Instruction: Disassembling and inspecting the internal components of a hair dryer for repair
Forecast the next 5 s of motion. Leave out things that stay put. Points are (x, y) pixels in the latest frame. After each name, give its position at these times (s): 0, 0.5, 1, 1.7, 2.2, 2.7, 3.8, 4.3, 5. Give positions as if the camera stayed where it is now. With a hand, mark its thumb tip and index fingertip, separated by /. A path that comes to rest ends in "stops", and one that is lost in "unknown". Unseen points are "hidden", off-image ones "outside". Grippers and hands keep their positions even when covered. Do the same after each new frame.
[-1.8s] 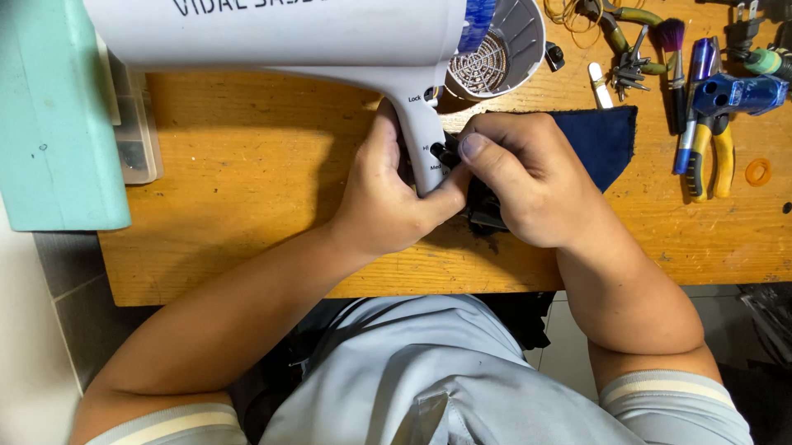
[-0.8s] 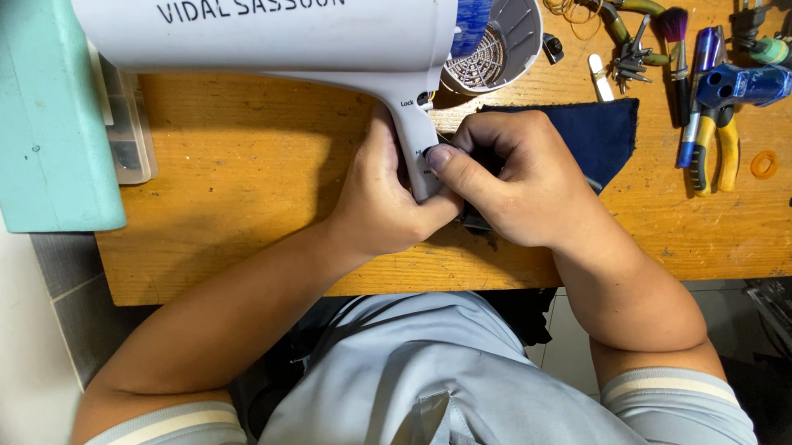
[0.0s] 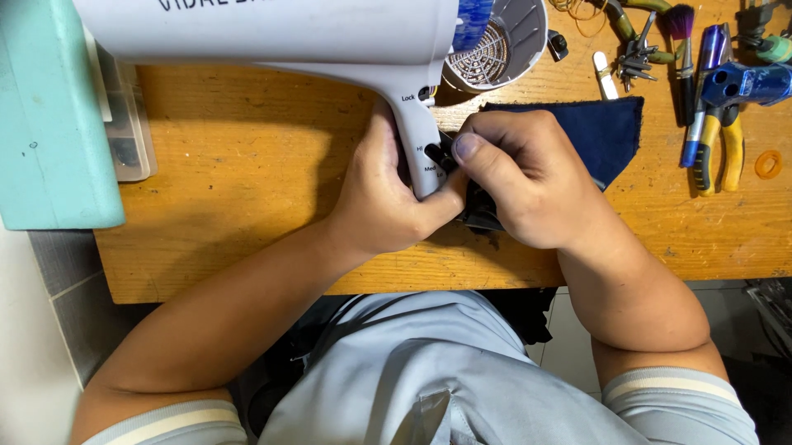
white Vidal Sassoon hair dryer body: (307, 32) (309, 32) (304, 35) (267, 21) (262, 12) (272, 17) (282, 10) (294, 32) (331, 50)
white rear housing cover with grille: (497, 44) (497, 44) (497, 44) (501, 31) (590, 19) (572, 35) (492, 21) (525, 1) (525, 1)
bundled black power cord: (480, 213) (480, 213) (480, 213) (480, 213) (480, 213) (480, 213) (480, 213) (506, 197) (533, 164)
left hand: (467, 174)/(426, 128) (460, 182)/(422, 126) (461, 177)/(420, 135) (451, 163)/(414, 122) (448, 164)/(414, 125) (448, 164)/(410, 113) (443, 150)/(416, 94) (442, 154)/(445, 122) (456, 168)/(468, 119)
right hand: (459, 139)/(487, 179) (442, 154)/(462, 175) (446, 158)/(468, 176) (530, 76)/(542, 54) outside/(615, 48) (658, 34)/(608, 55) (500, 69)/(541, 11) (455, 177)/(455, 119) (468, 179)/(486, 144)

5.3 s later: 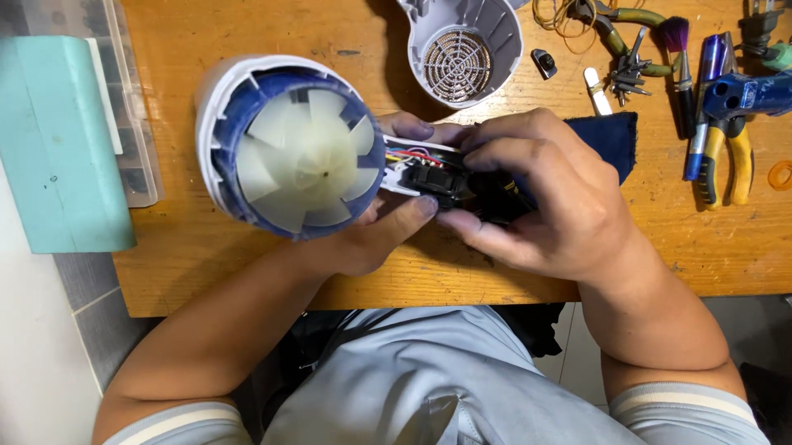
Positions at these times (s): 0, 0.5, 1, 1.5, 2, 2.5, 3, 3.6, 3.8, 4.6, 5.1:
white Vidal Sassoon hair dryer body: (291, 146) (247, 131) (272, 68) (276, 72) (299, 61) (320, 95) (321, 94) (369, 84) (392, 84) (439, 76) (436, 68)
left hand: (434, 195)/(427, 135) (409, 187)/(401, 135) (391, 185)/(403, 121) (386, 190)/(400, 126) (402, 184)/(406, 125) (428, 217)/(418, 184) (431, 227)/(422, 154) (425, 226)/(439, 192) (425, 236)/(452, 212) (385, 249)/(456, 238) (405, 245)/(461, 193)
right hand: (445, 215)/(476, 157) (443, 219)/(470, 150) (469, 201)/(460, 152) (459, 199)/(467, 139) (470, 177)/(458, 143) (424, 174)/(429, 154) (416, 165)/(417, 142) (433, 183)/(431, 149) (448, 181)/(441, 162) (478, 175)/(476, 169) (475, 185)/(492, 157)

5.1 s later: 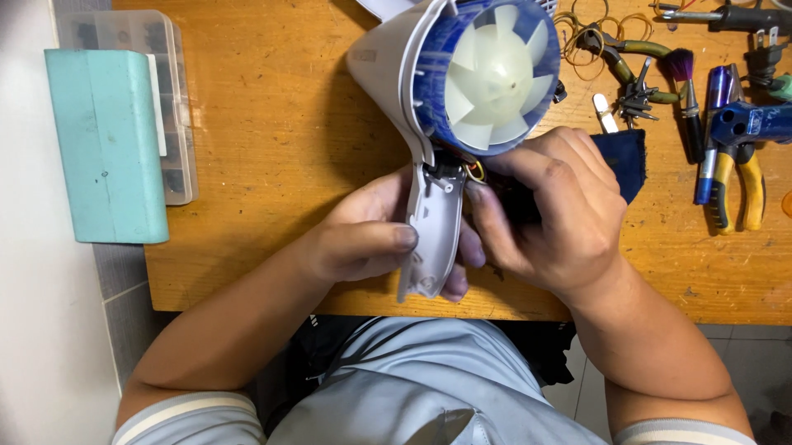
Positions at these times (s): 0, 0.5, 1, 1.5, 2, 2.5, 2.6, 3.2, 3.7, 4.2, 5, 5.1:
white Vidal Sassoon hair dryer body: (445, 80) (414, 79) (402, 76) (412, 70) (427, 71) (393, 64) (389, 68) (378, 79) (384, 65) (419, 75) (411, 73) (389, 69)
left hand: (412, 237)/(468, 197) (438, 225)/(450, 182) (437, 221)/(445, 170) (429, 219)/(450, 182) (430, 234)/(451, 198) (446, 223)/(447, 139) (452, 224)/(449, 146) (464, 239)/(442, 180) (448, 237)/(447, 169) (438, 252)/(451, 202) (445, 236)/(453, 178) (456, 229)/(448, 174)
right hand: (479, 185)/(495, 161) (472, 166)/(491, 164) (461, 162)/(472, 156) (482, 154)/(488, 152) (502, 162)/(507, 163) (468, 166)/(472, 135) (459, 176)/(473, 136) (462, 167)/(475, 158) (476, 168)/(464, 139) (498, 154)/(490, 160) (507, 170)/(485, 156) (486, 189)/(481, 146)

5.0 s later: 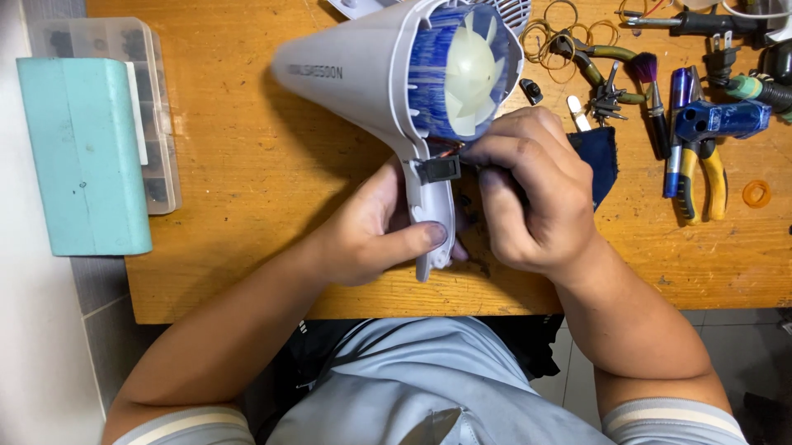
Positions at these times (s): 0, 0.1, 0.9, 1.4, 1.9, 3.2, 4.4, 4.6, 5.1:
white Vidal Sassoon hair dryer body: (398, 77) (377, 73) (355, 101) (355, 86) stops
left hand: (437, 235)/(442, 178) (447, 227)/(436, 174) (454, 225)/(418, 178) (457, 220)/(422, 181) (459, 223)/(427, 178) (459, 222)/(431, 178) (459, 223)/(426, 179) (460, 223)/(430, 177) (458, 224)/(435, 177)
right hand: (494, 168)/(473, 156) (475, 187)/(469, 146) (474, 171)/(473, 148) (464, 153)/(462, 144) stops

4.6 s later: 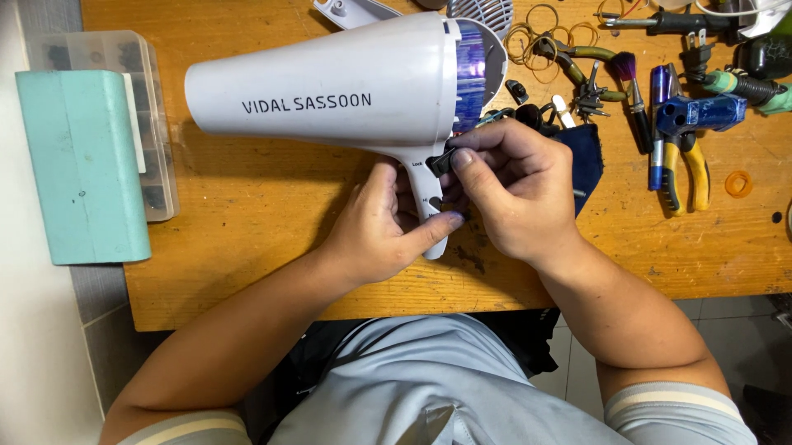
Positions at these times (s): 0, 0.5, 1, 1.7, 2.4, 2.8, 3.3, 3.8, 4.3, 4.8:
right hand: (458, 153)/(457, 150) (456, 151)/(454, 149) (457, 158)/(448, 141) (454, 153)/(441, 144) (451, 152)/(437, 144) (452, 153)/(437, 145) (457, 157)/(445, 144) (449, 161)/(457, 145) (456, 157)/(458, 141) (457, 154)/(454, 148)

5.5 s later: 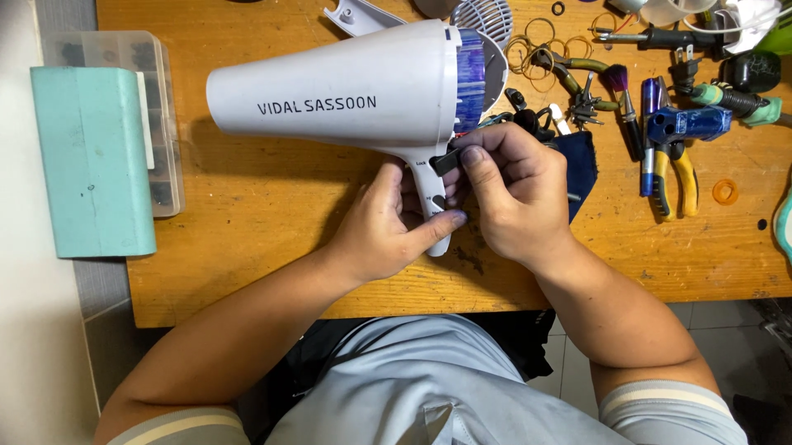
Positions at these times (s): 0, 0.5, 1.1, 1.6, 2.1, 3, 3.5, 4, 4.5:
left hand: (461, 220)/(437, 179) (461, 220)/(437, 180) (463, 222)/(436, 177) (460, 222)/(434, 181) (451, 220)/(426, 176) (446, 219)/(419, 179) (460, 221)/(433, 180) (452, 219)/(425, 173) (464, 221)/(437, 182)
right hand: (462, 152)/(447, 151) (458, 153)/(448, 153) (466, 150)/(452, 147) (455, 154)/(448, 150) (445, 165)/(458, 145) (455, 164)/(460, 147) (459, 153)/(453, 153) (465, 156)/(458, 152) (458, 154)/(452, 154)

